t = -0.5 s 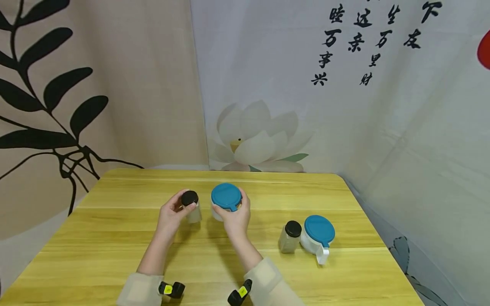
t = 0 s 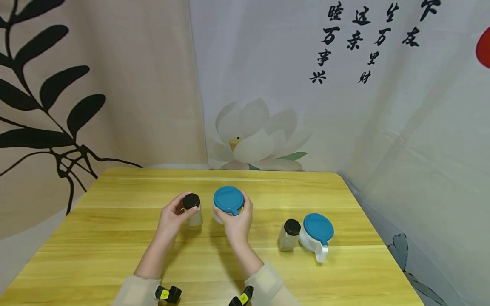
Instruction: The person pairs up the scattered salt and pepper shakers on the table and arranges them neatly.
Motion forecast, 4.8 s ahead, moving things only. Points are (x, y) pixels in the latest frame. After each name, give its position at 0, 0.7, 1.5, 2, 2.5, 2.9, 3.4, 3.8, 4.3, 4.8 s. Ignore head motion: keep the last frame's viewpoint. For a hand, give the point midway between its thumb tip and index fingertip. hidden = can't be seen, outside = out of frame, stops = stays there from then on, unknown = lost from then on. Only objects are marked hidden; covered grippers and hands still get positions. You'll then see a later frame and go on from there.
glass shaker with black cap: (193, 209) (195, 214) (198, 221) (201, 225) (201, 228) (201, 230) (202, 232) stops
seasoning jar with blue lid: (228, 204) (232, 210) (236, 219) (237, 224) (236, 228) (237, 230) (235, 232) stops
left hand: (190, 199) (191, 205) (196, 212) (199, 216) (200, 221) (200, 222) (201, 224) (201, 226) stops
right hand: (224, 199) (227, 207) (231, 215) (233, 221) (231, 225) (231, 226) (231, 229) stops

